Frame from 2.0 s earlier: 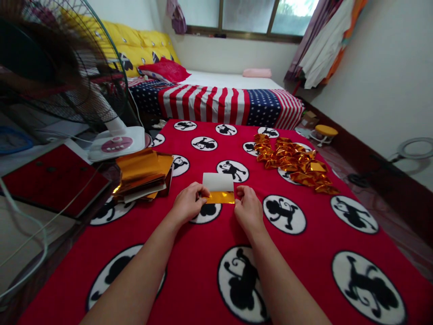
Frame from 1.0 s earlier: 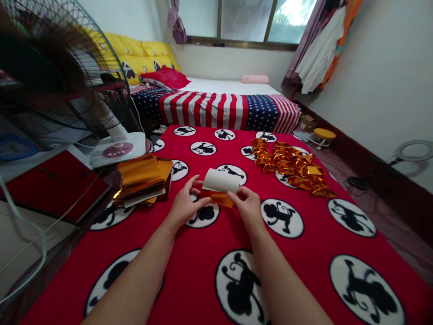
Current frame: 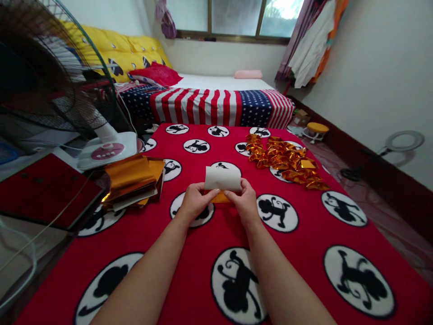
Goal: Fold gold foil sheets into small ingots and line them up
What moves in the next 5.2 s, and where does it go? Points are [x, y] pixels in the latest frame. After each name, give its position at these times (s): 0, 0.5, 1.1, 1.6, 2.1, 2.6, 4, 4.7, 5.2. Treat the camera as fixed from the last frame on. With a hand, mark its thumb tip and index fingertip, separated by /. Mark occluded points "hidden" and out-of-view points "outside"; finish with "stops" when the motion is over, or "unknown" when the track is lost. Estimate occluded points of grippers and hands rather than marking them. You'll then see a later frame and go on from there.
gold foil sheet with white back: [223, 183] [220, 183] [212, 172] [219, 175] [215, 175] [217, 173] [215, 173] [222, 179] [223, 179]
left hand: [220, 191]/[219, 190] [213, 184]/[211, 194] [203, 178]/[204, 191] [212, 180]/[209, 194] [207, 177]/[206, 188] [227, 189]/[220, 198] [208, 179]/[203, 194] [213, 182]/[214, 194] [214, 183]/[208, 196]
right hand: [225, 190]/[231, 179] [231, 189]/[239, 179] [218, 189]/[223, 189] [224, 185]/[230, 197] [228, 183]/[228, 196] [227, 185]/[227, 197] [250, 180]/[244, 193] [232, 184]/[229, 188] [231, 184]/[229, 190]

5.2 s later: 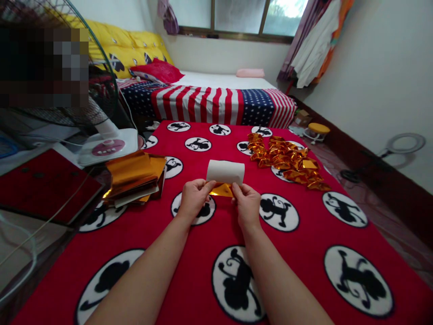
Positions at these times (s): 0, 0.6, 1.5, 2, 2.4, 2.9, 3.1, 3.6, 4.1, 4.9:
gold foil sheet with white back: [225, 178] [228, 176] [223, 184] [225, 179] [226, 183] [227, 186] [225, 189] [219, 194] stops
left hand: [216, 181]/[210, 194] [213, 178]/[212, 186] [209, 180]/[209, 183] [207, 179]/[209, 182] [207, 189]/[213, 175] [209, 186]/[213, 173] [216, 187]/[218, 182] [215, 182]/[207, 170] [216, 186]/[216, 180] [217, 190]/[216, 179]
right hand: [233, 183]/[230, 188] [234, 182]/[232, 187] [238, 186]/[234, 185] [231, 188]/[229, 183] [236, 183]/[233, 180] [238, 183]/[249, 172] [239, 181]/[238, 175] [234, 182]/[238, 171] [230, 188]/[232, 181] [227, 193]/[226, 181]

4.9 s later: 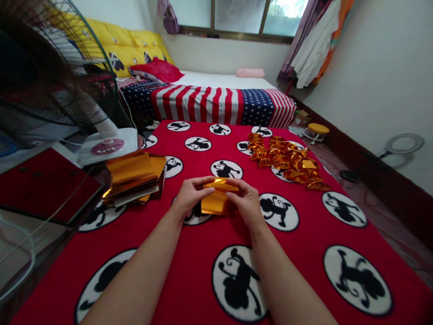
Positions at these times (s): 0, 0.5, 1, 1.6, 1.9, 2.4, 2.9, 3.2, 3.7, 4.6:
left hand: [217, 190]/[216, 179] [219, 191]/[218, 182] [218, 188]/[217, 183] [218, 187]/[217, 182] [215, 188]/[211, 171] [216, 189]/[213, 179] [217, 188]/[214, 181] [218, 188]/[214, 183] [217, 186]/[215, 183] [214, 185]/[211, 184]
right hand: [227, 193]/[226, 180] [225, 192]/[224, 182] [228, 186]/[227, 184] [232, 186]/[238, 177] [231, 187]/[235, 176] [230, 187]/[233, 176] [230, 186]/[233, 180] [230, 185]/[234, 181] [231, 185]/[233, 186] [232, 185]/[233, 187]

